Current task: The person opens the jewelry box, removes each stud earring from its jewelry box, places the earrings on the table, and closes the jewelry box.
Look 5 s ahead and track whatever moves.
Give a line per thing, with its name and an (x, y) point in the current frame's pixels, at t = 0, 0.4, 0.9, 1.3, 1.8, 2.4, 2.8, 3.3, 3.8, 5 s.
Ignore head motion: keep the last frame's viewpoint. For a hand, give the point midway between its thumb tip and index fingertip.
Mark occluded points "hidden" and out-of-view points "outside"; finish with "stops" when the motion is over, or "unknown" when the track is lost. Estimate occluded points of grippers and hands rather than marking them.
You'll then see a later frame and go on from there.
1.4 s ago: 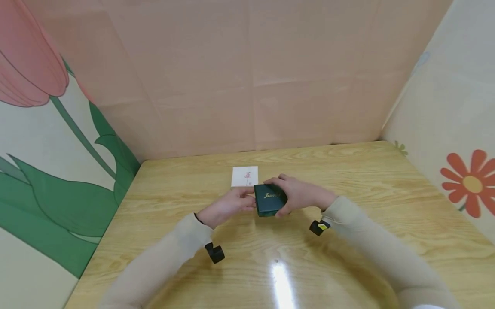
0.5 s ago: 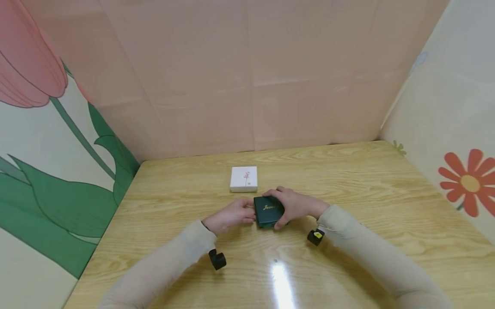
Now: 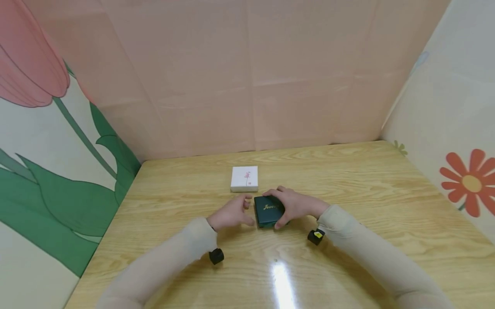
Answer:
dark green jewelry box lid with gold lettering: (270, 209) (270, 209) (270, 209) (270, 209) (270, 209) (270, 209) (271, 207) (271, 199) (288, 175) (324, 174)
right hand: (277, 211) (277, 212) (277, 212) (277, 212) (272, 214) (272, 215) (271, 213) (273, 203) (290, 178) (326, 170)

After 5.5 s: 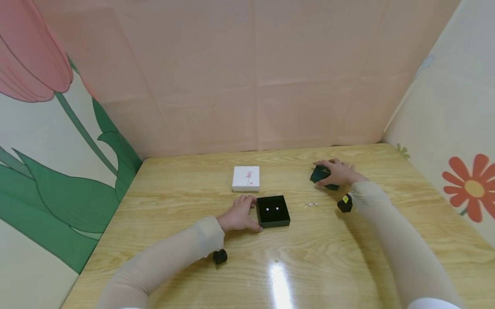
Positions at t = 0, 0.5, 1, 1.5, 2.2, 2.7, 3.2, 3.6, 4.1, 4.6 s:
small pearl stud earring: (277, 209) (277, 209) (277, 209) (277, 209) (277, 209) (278, 209) (278, 209) (277, 208) (279, 203) (295, 191)
right hand: (325, 173) (300, 172) (284, 199) (284, 207) (285, 208) (285, 210) (285, 209) (285, 209) (287, 202) (305, 191)

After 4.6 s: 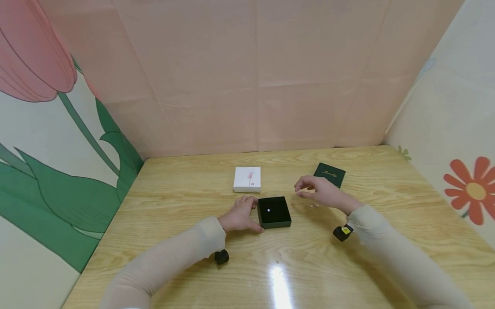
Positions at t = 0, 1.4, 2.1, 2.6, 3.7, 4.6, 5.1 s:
small pearl stud earring: (296, 192) (305, 201) stops
right hand: (306, 193) (315, 202) (313, 197) (297, 190) (276, 211) (276, 211) (281, 203)

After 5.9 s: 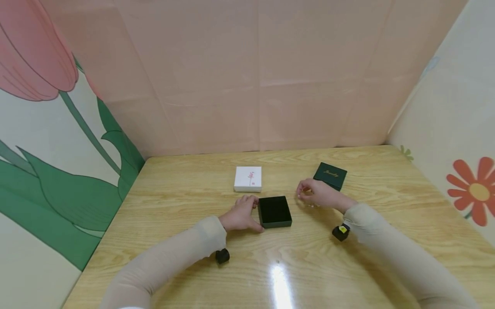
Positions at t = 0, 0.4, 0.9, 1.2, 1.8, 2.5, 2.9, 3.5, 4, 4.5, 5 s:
dark green jewelry box lid with gold lettering: (330, 176) (330, 176) (330, 176) (330, 176) (330, 176) (330, 176) (330, 176) (329, 176) (325, 175) (292, 178) (276, 205)
right hand: (309, 196) (310, 200) (310, 201) (310, 201) (310, 202) (310, 195) (324, 168) (339, 176) (334, 173) (301, 178) (284, 204)

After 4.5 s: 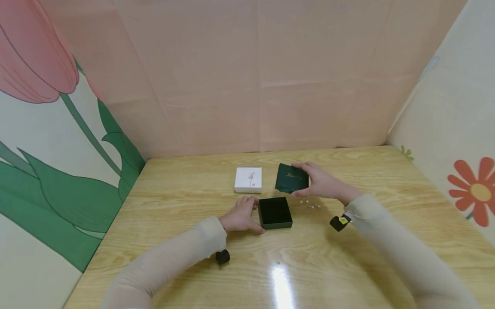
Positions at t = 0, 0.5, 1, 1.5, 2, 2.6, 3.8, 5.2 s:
dark green jewelry box lid with gold lettering: (292, 179) (276, 206) (275, 209) (274, 211) (274, 211) (274, 211) (289, 175) (288, 181)
dark green jewelry box base with black lining: (275, 213) (275, 213) (275, 213) (275, 213) (275, 213) (272, 228) (289, 188) (289, 193)
left hand: (271, 218) (272, 218) (272, 219) (271, 218) (272, 218) (272, 217) (294, 182) (285, 174)
right hand: (301, 179) (284, 205) (284, 210) (283, 211) (283, 213) (283, 213) (299, 175) (297, 168)

